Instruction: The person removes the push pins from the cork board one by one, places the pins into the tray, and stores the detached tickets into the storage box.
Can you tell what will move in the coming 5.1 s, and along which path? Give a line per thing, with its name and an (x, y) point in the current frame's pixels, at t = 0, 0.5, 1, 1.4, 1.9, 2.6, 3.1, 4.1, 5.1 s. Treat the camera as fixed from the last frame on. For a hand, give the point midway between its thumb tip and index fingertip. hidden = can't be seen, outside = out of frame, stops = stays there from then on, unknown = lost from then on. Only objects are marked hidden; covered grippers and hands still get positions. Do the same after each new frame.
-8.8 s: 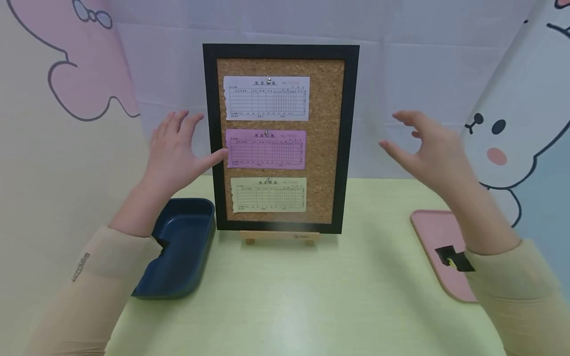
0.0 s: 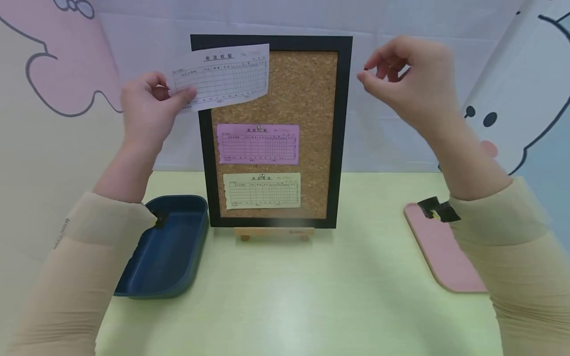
white paper ticket: (221, 77) (215, 93) (206, 122) (199, 142) (191, 170) (181, 199) (179, 218) (175, 230) (170, 241)
small metal push pin: (364, 70) (410, 93) (446, 116) (454, 136) (454, 161) (452, 191) (451, 206) (442, 225) (438, 231)
left hand: (190, 90) (174, 93) (155, 110) (148, 134) (137, 154) (140, 177) (152, 197) (166, 217) (169, 222)
right hand: (364, 70) (409, 94) (445, 118) (456, 139) (453, 165) (452, 195) (450, 209) (441, 226) (441, 232)

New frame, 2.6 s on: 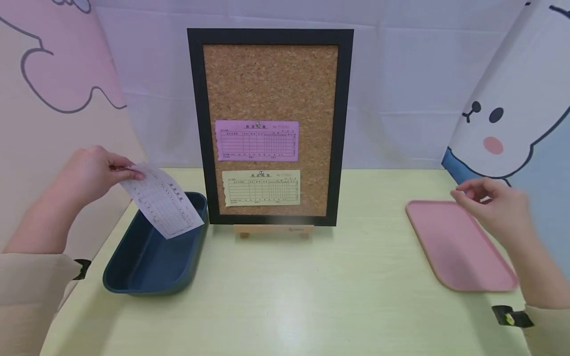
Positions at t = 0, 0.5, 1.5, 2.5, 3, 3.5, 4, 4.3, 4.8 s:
white paper ticket: (162, 200) (162, 220) (163, 231) (160, 242) (164, 252) stops
small metal push pin: (456, 190) (454, 205) (444, 224) (439, 230) stops
left hand: (137, 174) (149, 194) (165, 214) (168, 220) (167, 216) (171, 205) (174, 188) (176, 178) (187, 167)
right hand: (456, 194) (453, 208) (444, 225) (443, 231) (443, 231) (452, 223) (454, 208) (450, 200) (431, 191)

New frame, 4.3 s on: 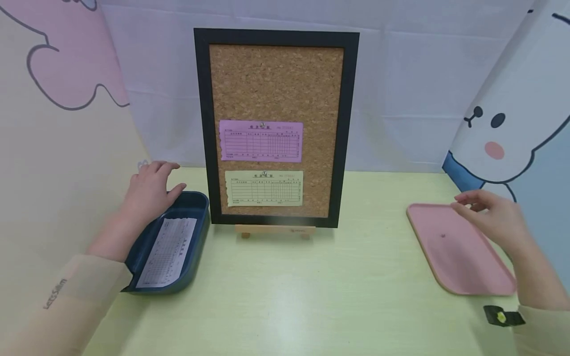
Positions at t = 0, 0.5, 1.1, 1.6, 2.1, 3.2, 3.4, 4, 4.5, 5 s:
left hand: (179, 177) (191, 166) (203, 158) (212, 146) (224, 134) (231, 131) (231, 132) (233, 133) (234, 136) (232, 143)
right hand: (452, 204) (434, 194) (396, 193) (359, 191) (330, 175) (289, 132) (281, 129) (272, 124) (266, 125) (265, 126)

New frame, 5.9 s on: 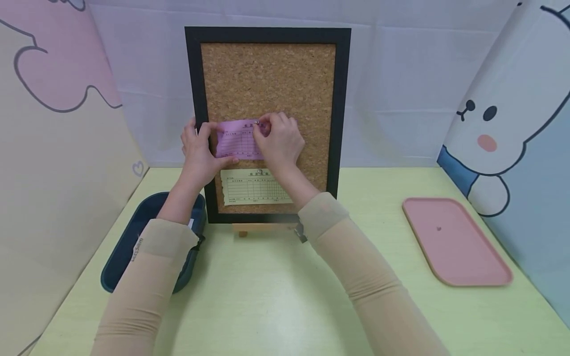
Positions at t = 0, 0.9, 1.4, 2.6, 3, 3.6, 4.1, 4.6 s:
small metal push pin: (257, 123) (256, 122) (256, 123) (255, 123) (255, 122) (256, 123) (265, 120) (280, 117)
left hand: (227, 144) (213, 138) (217, 142) stops
right hand: (257, 123) (257, 123) (256, 124) (257, 124) (256, 124) (256, 125) (265, 120) (280, 117)

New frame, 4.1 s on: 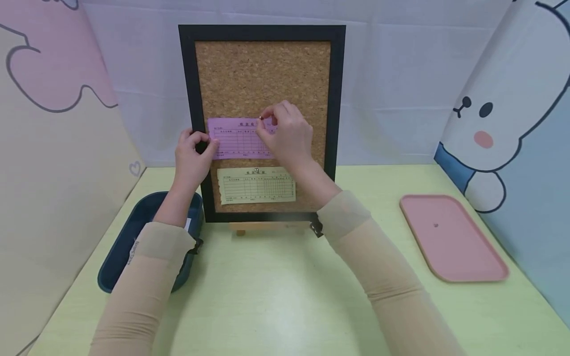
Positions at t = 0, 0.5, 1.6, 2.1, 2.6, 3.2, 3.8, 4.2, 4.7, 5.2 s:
pink paper ticket: (251, 138) (251, 138) (233, 130) (228, 137) (222, 149) (200, 175) (176, 192) (165, 206) (152, 222) (151, 238)
small metal push pin: (260, 119) (276, 115) (346, 113) (388, 112) (429, 120) (466, 135) (471, 157) (472, 173) (465, 191) (453, 204)
left hand: (213, 142) (212, 141) (195, 134) (187, 136) (174, 141) (149, 152) (135, 161) (135, 171) (138, 183) (149, 200)
right hand: (261, 118) (275, 115) (348, 111) (390, 109) (432, 119) (466, 135) (473, 159) (473, 176) (467, 192) (451, 207)

